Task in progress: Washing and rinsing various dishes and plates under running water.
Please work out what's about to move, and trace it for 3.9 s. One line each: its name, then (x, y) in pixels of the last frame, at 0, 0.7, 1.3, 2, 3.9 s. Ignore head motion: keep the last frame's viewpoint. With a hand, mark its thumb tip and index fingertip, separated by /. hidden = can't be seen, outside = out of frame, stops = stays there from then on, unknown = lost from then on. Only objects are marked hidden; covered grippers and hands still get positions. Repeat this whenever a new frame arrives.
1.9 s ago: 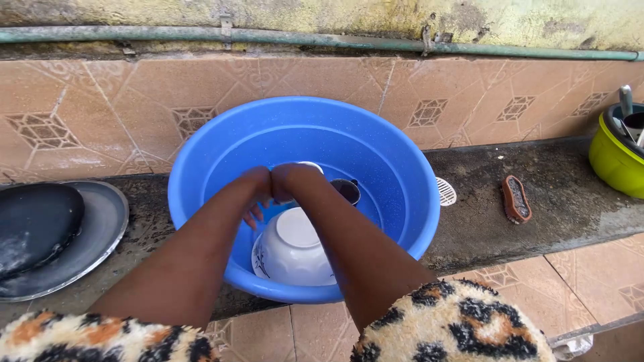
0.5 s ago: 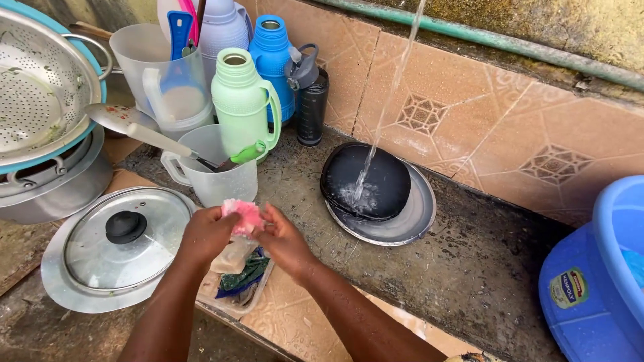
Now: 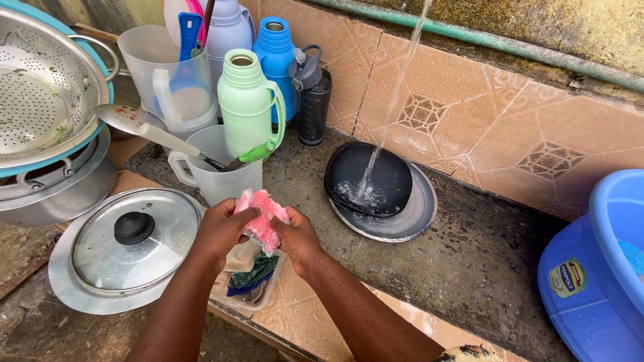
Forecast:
pink and green scrubbing sponge: (262, 218) (276, 213) (269, 217) (323, 201) (368, 246)
cream bar of soap: (241, 256) (241, 256) (268, 218) (298, 177) (373, 201)
left hand: (254, 206)/(256, 213) (260, 228)/(259, 221) (259, 248)/(246, 228) (304, 193)/(299, 169) (390, 212)/(371, 200)
right hand: (267, 215)/(266, 215) (286, 207)/(284, 211) (272, 221)/(270, 213) (335, 207)/(338, 198) (377, 230)/(366, 222)

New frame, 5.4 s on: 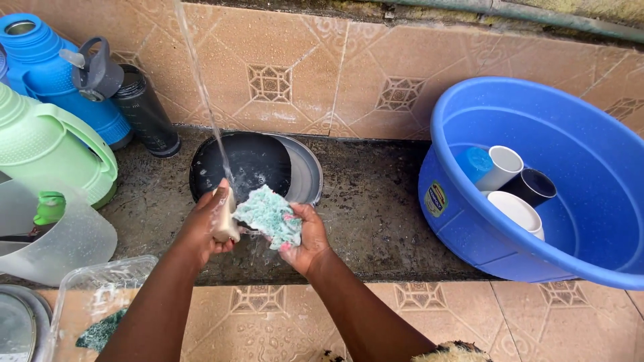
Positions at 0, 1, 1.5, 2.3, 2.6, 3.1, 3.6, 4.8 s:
pink and green scrubbing sponge: (269, 216) (253, 216) (240, 216) (252, 226) (223, 240) (172, 265) hidden (247, 248)
cream bar of soap: (225, 216) (209, 197) (297, 209) (216, 189) (243, 211) (122, 247) (101, 337) (101, 337)
left hand: (236, 192)/(227, 193) (236, 196)/(228, 182) (309, 218)/(284, 185) (251, 198)/(226, 194) (260, 216)/(234, 204) (142, 251)/(112, 244) (166, 244)/(142, 225) (236, 220)/(237, 228)
right hand: (288, 207)/(270, 207) (275, 208)/(262, 211) (296, 182)/(256, 186) (270, 209)/(242, 196) (262, 213)/(228, 207) (194, 229)/(162, 238) (179, 220)/(125, 237) (264, 197)/(273, 204)

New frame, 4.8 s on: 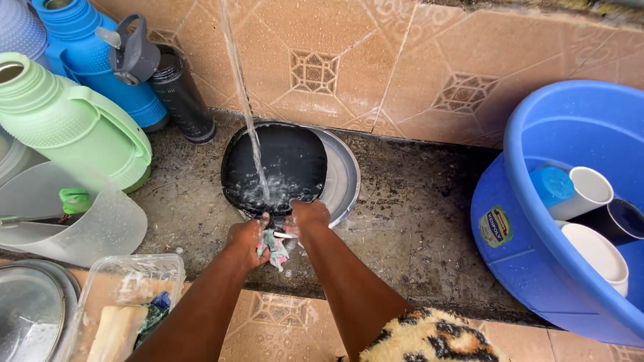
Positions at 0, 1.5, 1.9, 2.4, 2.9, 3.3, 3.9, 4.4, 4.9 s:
pink and green scrubbing sponge: (273, 248) (243, 275) (244, 260) (246, 242) (273, 209) (284, 202) (297, 253) (305, 215) (342, 247)
black squarish plate: (274, 168) (291, 206) (284, 202) (285, 199) (316, 205) (337, 205) (318, 255) (325, 247) (310, 245)
black squarish plate: hidden hidden hidden (289, 252) (260, 196) (252, 224) (254, 237) stops
round metal plate: (334, 183) (355, 207) (349, 196) (349, 188) (328, 174) stops
left hand: (263, 217)/(263, 227) (251, 247)/(247, 251) (247, 235)/(231, 225) (253, 235)/(240, 224) (281, 225)/(271, 214) (286, 214)/(277, 200) (289, 276)/(307, 257) (300, 260)/(326, 235) (324, 243)/(334, 233)
right hand: (294, 197)/(303, 204) (317, 239)/(342, 232) (312, 225)/(348, 207) (321, 217)/(338, 214) (350, 206)/(349, 202) (379, 206)/(392, 189) (331, 294)/(327, 273) (349, 280)/(343, 267) (346, 274)/(348, 255)

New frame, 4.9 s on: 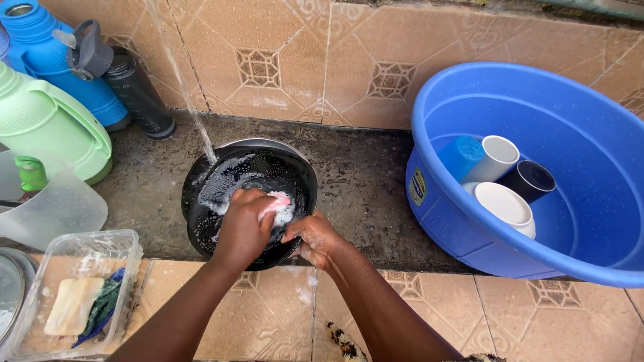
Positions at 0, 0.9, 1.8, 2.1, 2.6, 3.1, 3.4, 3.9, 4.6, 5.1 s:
pink and green scrubbing sponge: (278, 207) (266, 210) (267, 210) (265, 201) (251, 217) (244, 189) (291, 184) (234, 158) (239, 175) (244, 177)
black squarish plate: (252, 208) (250, 208) (250, 211) (249, 213) (263, 207) (272, 193) (240, 211) (252, 205) (268, 195) (264, 202)
left hand: (262, 205)/(270, 195) (251, 205)/(260, 199) (251, 207)/(253, 195) (255, 204)/(253, 193) (251, 220)/(260, 201) (261, 220)/(258, 206) (268, 213)/(271, 182) (261, 187)/(252, 150) (252, 206)/(259, 187) (249, 213)/(266, 195)
right hand: (285, 234)/(290, 220) (277, 237)/(288, 219) (273, 241)/(281, 225) (274, 243)/(284, 223) (287, 240)/(292, 220) (291, 233)/(292, 222) (279, 242)/(288, 232) (280, 232)/(289, 222) (295, 227)/(299, 213) (292, 235)/(305, 219)

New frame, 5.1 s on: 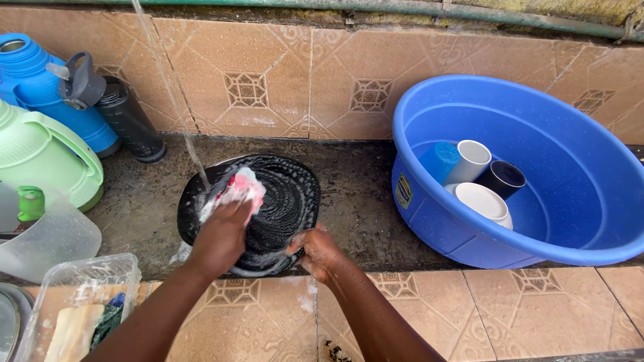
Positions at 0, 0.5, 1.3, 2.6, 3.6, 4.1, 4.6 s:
pink and green scrubbing sponge: (241, 191) (286, 206) (234, 186) (283, 231) (304, 221) (246, 192) (244, 198)
black squarish plate: (262, 214) (255, 216) (262, 204) (270, 191) (261, 203) (249, 217) (265, 202)
left hand: (248, 226)/(264, 208) (270, 238)/(289, 222) (254, 219)/(257, 198) (273, 243)/(271, 228) (289, 243)/(299, 225) (254, 225)/(257, 201) (244, 222)/(248, 216)
right hand: (291, 245)/(302, 229) (288, 244)/(290, 240) (288, 238)/(291, 228) (294, 236)/(305, 218) (301, 236)/(288, 223) (285, 246)/(313, 233) (292, 235)/(309, 219)

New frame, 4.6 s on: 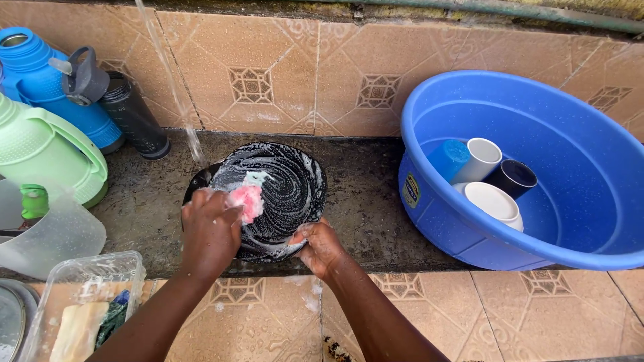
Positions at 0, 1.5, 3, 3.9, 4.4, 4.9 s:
pink and green scrubbing sponge: (247, 199) (295, 243) (235, 175) (272, 181) (260, 217) (241, 179)
black squarish plate: (268, 202) (265, 215) (260, 213) (254, 230) (287, 201) (263, 229)
left hand: (247, 223)/(251, 217) (280, 252)/(296, 234) (248, 180)/(228, 164) (270, 160)/(263, 159) (255, 215)/(234, 191) (235, 161)/(242, 171)
right hand: (295, 236)/(312, 219) (317, 209)/(305, 219) (317, 192)/(279, 197) (314, 196)/(293, 205) (353, 192)/(307, 186) (333, 199)/(280, 205)

